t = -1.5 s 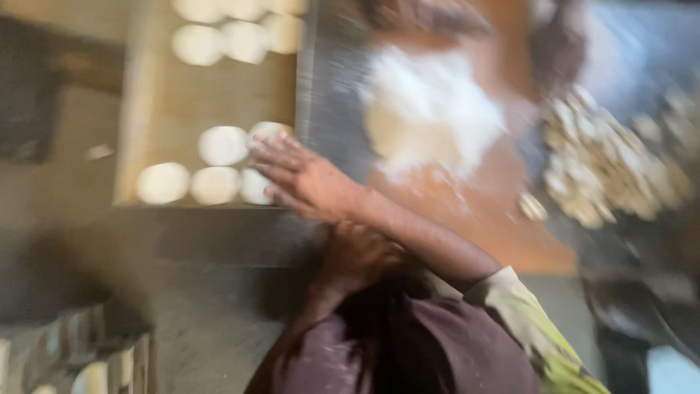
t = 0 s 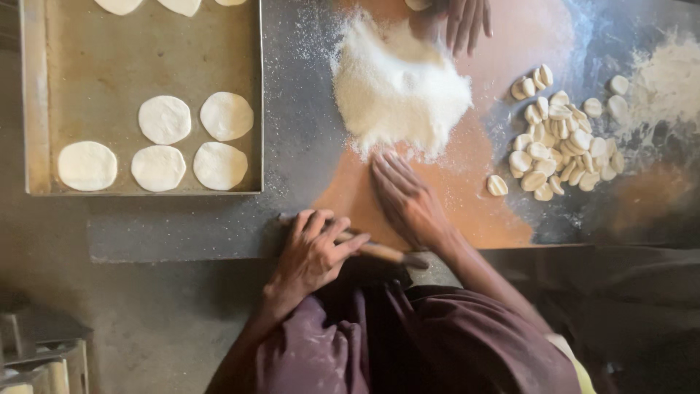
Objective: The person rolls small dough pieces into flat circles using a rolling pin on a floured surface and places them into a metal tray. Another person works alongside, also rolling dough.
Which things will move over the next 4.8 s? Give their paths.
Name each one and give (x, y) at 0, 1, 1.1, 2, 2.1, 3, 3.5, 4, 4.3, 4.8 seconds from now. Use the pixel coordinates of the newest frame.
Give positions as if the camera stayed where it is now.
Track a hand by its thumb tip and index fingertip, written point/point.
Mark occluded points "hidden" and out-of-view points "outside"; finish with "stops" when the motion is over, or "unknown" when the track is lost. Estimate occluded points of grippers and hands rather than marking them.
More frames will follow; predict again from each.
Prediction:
wooden rolling pin: (355, 243) (366, 204) (366, 206) (374, 218) (369, 222) (378, 210) (383, 204) (386, 247) (384, 232) (392, 169)
small dough piece: hidden (388, 177) (384, 174) (401, 190) (397, 188) (106, 125) stops
small dough piece: hidden hidden hidden hidden hidden hidden (481, 157) (428, 170) (394, 179) (402, 181)
left hand: (347, 249)/(364, 235) (364, 216)/(362, 194) (360, 214)/(364, 194) (374, 229)/(366, 209) (369, 235)/(364, 216) (361, 239)/(366, 226) (364, 214)/(381, 199) (376, 252)/(397, 239) (381, 235)/(390, 226) (401, 177)/(400, 160)
right hand: (381, 189)/(370, 160) (408, 188)/(404, 161) (402, 168)/(399, 145) (438, 206)/(427, 187) (424, 199)/(423, 173) (360, 201)/(348, 195) (507, 156)/(509, 129) (403, 190)/(398, 163) (411, 228)/(416, 203) (426, 201)/(441, 163)

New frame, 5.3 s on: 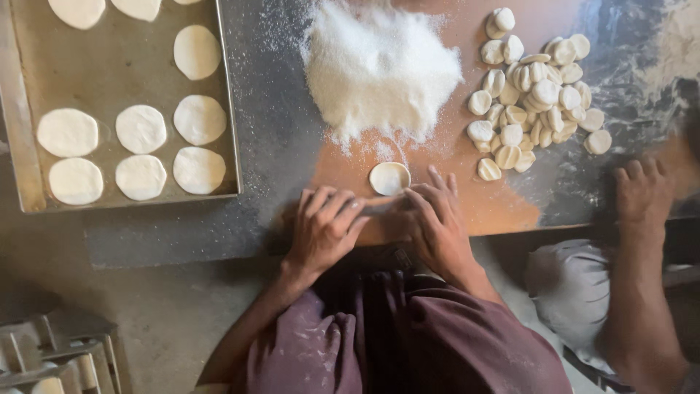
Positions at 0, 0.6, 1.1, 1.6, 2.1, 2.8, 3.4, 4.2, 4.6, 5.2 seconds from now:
wooden rolling pin: (370, 206) (361, 207) (359, 215) (352, 224) (352, 212) (351, 196) (370, 210) (386, 222) (419, 225) (420, 161)
metal tray of dough circles: (118, 77) (118, 77) (118, 77) (118, 77) (118, 77) (103, 51) (147, 131) outside hidden hidden
small dough piece: (68, 132) (68, 132) (68, 132) (68, 132) (68, 132) (68, 132) (68, 195) outside hidden hidden
small dough piece: (389, 178) (388, 213) (377, 180) (247, 111) (91, 29) (91, 29) (151, 101) outside hidden hidden
left hand: (369, 215)/(365, 198) (357, 216)/(356, 191) (344, 215)/(342, 198) (330, 219)/(333, 206) (325, 202)/(319, 199) (204, 141)/(135, 171) (157, 231)/(97, 237) outside (265, 275)/(238, 265) (396, 183)/(389, 165)
right hand: (406, 199)/(403, 171) (406, 218)/(409, 185) (377, 190)/(370, 169) (203, 73)/(171, 62) (331, 201)/(318, 181) (349, 205)/(343, 181) (372, 213)/(368, 192) (400, 238)/(394, 213) (410, 240)/(413, 212) (432, 173)/(465, 134)

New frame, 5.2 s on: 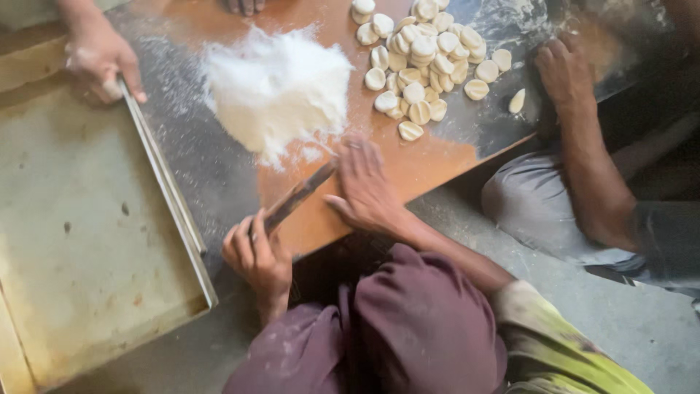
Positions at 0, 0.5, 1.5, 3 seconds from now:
wooden rolling pin: (301, 194) (304, 217) (300, 211) (297, 198)
small dough piece: (410, 130) (412, 138) (301, 172) (318, 182)
left hand: (277, 225)/(262, 213) (288, 225)/(303, 204) (300, 208)/(306, 195) (310, 210)/(296, 188)
right hand: (325, 197)/(342, 149) (425, 128)/(436, 97) (335, 172)/(324, 145) (364, 189)/(345, 169)

